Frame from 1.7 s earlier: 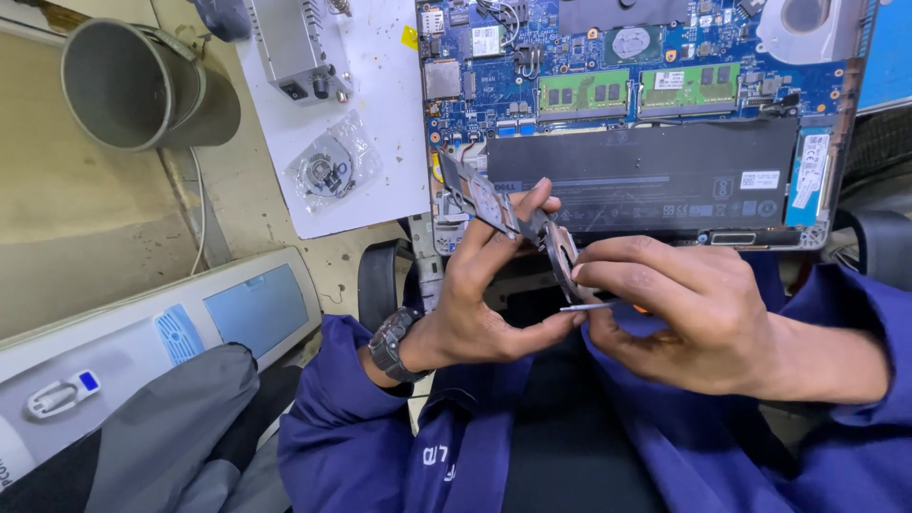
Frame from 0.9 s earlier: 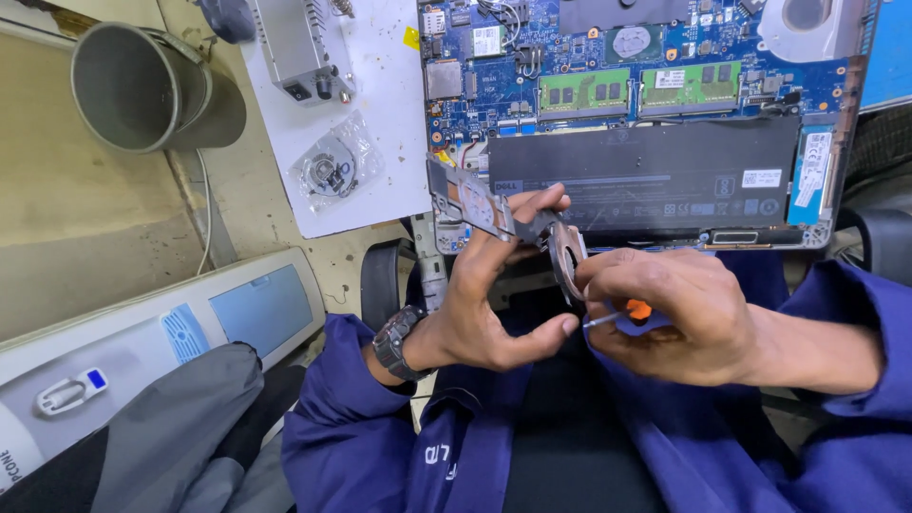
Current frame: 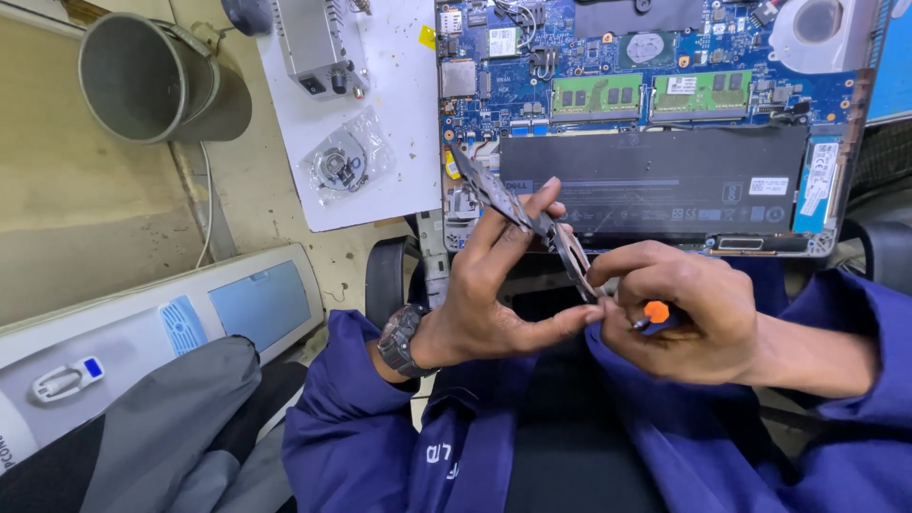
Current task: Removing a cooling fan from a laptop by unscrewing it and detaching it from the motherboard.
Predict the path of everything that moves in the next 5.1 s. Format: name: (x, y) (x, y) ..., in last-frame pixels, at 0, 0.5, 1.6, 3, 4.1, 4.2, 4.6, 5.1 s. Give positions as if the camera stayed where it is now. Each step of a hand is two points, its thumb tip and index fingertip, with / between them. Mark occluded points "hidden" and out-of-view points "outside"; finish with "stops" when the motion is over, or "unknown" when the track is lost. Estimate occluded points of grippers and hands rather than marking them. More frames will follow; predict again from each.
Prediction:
black heatsink with heat pipe and fan housing: (539, 225) (543, 218) (640, 245) (666, 224) (659, 210) (658, 210) (664, 221) (659, 208)
round laptop cooling fan: (570, 261) (567, 262) (570, 261) hidden (586, 237) (585, 237) (581, 244) (576, 254)
orange and black screwdriver: (656, 312) (657, 300) (645, 299) (657, 251) (660, 259) (658, 257) (649, 252) (649, 254)
left hand: (597, 310)/(552, 189) (587, 300)/(542, 183) (575, 269)/(565, 186) (571, 207)/(583, 171) (589, 246)/(568, 162) (592, 246)/(567, 163) (585, 236)/(570, 170) (599, 249)/(569, 171)
right hand: (596, 306)/(628, 303) (594, 296)/(634, 297) (622, 292)/(612, 267) (639, 238)/(637, 249) (623, 246)/(621, 230) (622, 245)/(620, 230) (622, 242)/(624, 242) (627, 242)/(627, 232)

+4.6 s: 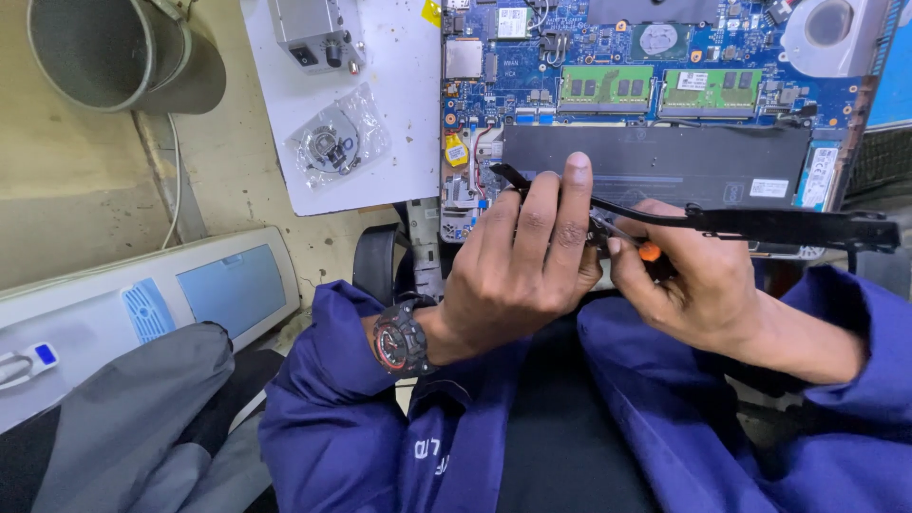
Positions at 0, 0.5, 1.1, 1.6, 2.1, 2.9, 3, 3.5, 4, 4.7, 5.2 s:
black heatsink with heat pipe and fan housing: (670, 221) (664, 207) (627, 211) (650, 251) (626, 327) (625, 350) (625, 350) (627, 349) (629, 351) (628, 361) (580, 331)
round laptop cooling fan: (584, 241) (580, 251) (574, 265) (604, 320) (594, 386) (592, 405) (592, 404) (596, 403) (597, 406) (597, 410) (591, 381)
orange and black screwdriver: (648, 251) (646, 253) (691, 284) (885, 434) (775, 376) (738, 394) (734, 393) (736, 389) (681, 314) (682, 318) (777, 369)
left hand: (593, 233)/(581, 163) (608, 247)/(580, 165) (590, 297)/(582, 189) (606, 367)/(634, 256) (597, 431)/(617, 329) (598, 450)/(613, 347) (597, 448)/(611, 346) (601, 449)/(616, 348) (604, 450)/(616, 348) (599, 451)/(614, 349) (585, 421)/(583, 318)
right hand: (622, 240)/(623, 239) (625, 240)/(625, 230) (661, 284)/(649, 265) (825, 425)/(828, 387) (727, 387)/(646, 377) (675, 422)/(640, 409) (670, 422)/(636, 409) (658, 412)/(635, 414) (644, 372)/(631, 398) (648, 376)/(632, 408) (699, 375)/(662, 364)

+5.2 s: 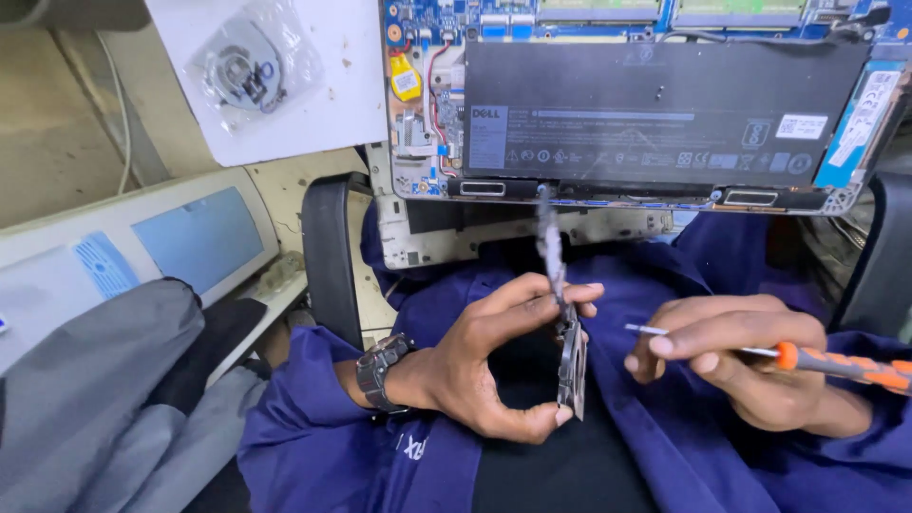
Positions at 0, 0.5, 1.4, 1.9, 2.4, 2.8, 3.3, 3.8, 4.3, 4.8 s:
black heatsink with heat pipe and fan housing: (561, 306) (539, 315) (546, 305) (544, 282) (771, 370) (784, 368) (787, 363) (762, 363) (807, 288) (848, 245)
round laptop cooling fan: (571, 366) (579, 334) (587, 326) (586, 314) (675, 311) (684, 301) (671, 301) (679, 305) (666, 244) (638, 226)
orange and black screwdriver: (798, 358) (686, 393) (689, 379) (686, 369) (806, 331) (816, 323) (827, 325) (842, 344) (856, 334) (888, 308)
left hand: (563, 404)/(564, 297) (569, 377)/(590, 265) (583, 359)/(587, 246) (582, 345)/(584, 234) (690, 360)/(750, 276) (668, 339)/(712, 277) (660, 363)/(697, 253) (660, 361)/(706, 250) (642, 272)/(679, 221) (607, 229)/(653, 180)
right hand: (700, 359)/(657, 343) (593, 384)/(613, 321) (603, 369)/(630, 318) (597, 359)/(627, 308) (697, 360)/(754, 267) (711, 368)/(765, 261) (715, 363)/(777, 258) (711, 365)/(803, 267) (749, 331)/(792, 235) (815, 317)/(813, 222)

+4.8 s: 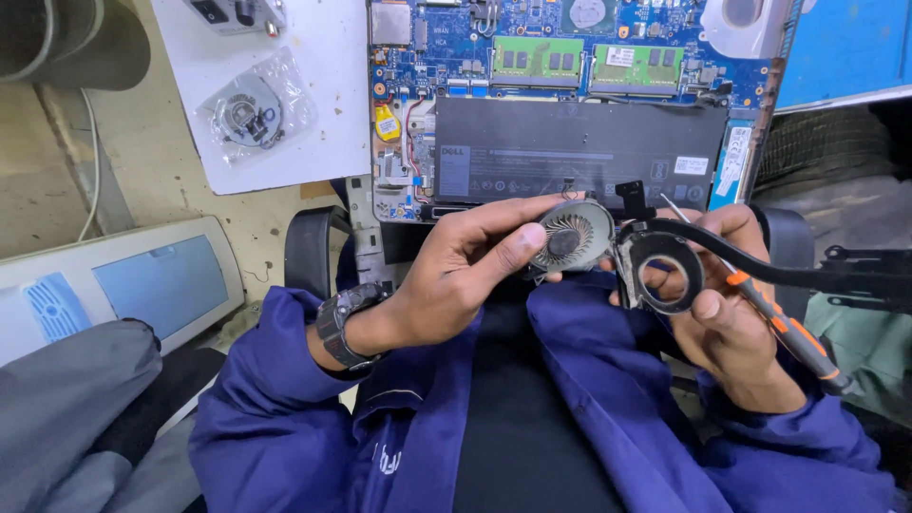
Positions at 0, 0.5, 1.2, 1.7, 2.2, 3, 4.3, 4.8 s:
black heatsink with heat pipe and fan housing: (720, 249) (717, 245) (679, 236) (673, 231) (671, 233) (672, 237) (670, 234) (665, 230)
round laptop cooling fan: (567, 238) (554, 209) outside outside stops
orange and black screwdriver: (752, 295) (757, 293) (732, 277) (733, 276) (727, 276) (726, 280) (728, 276) (725, 272)
clear plastic bag with spare fan: (255, 111) (255, 111) (255, 111) (255, 111) (255, 111) (271, 112) (288, 139) (293, 130)
left hand: (539, 234)/(572, 200) (530, 263)/(552, 173) outside outside (283, 152)/(213, 59) (292, 149)/(245, 83) (284, 145)/(274, 125) (253, 155)/(261, 112)
right hand: (702, 303)/(698, 237) (700, 299)/(698, 237) (680, 285)/(690, 231) (675, 281)/(685, 238) (670, 283)/(683, 233) (673, 286)/(679, 234) (680, 289)/(686, 235) (674, 282)/(680, 231)

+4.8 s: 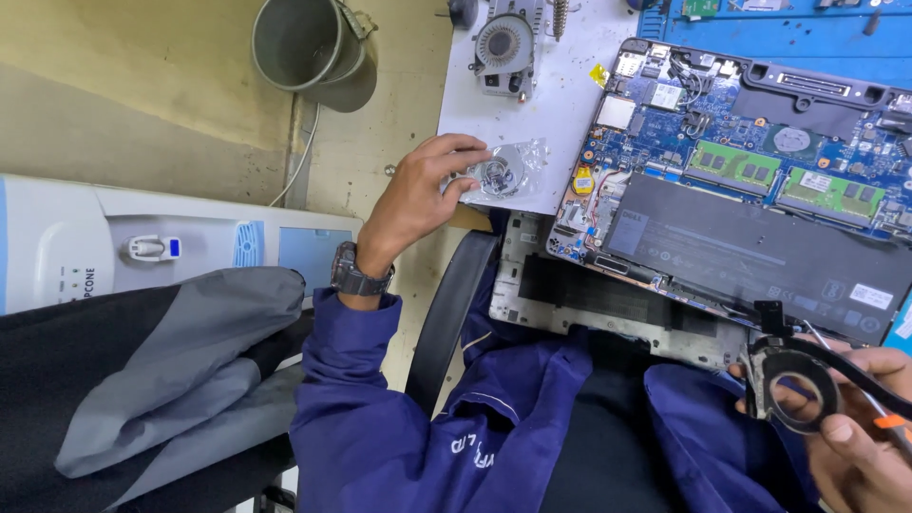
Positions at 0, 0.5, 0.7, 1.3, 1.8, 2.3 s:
left hand: (471, 180)/(491, 153) (479, 175)/(484, 167) (472, 173)/(479, 170) (462, 172)/(484, 161) (492, 185)/(490, 179) (476, 169)/(489, 170)

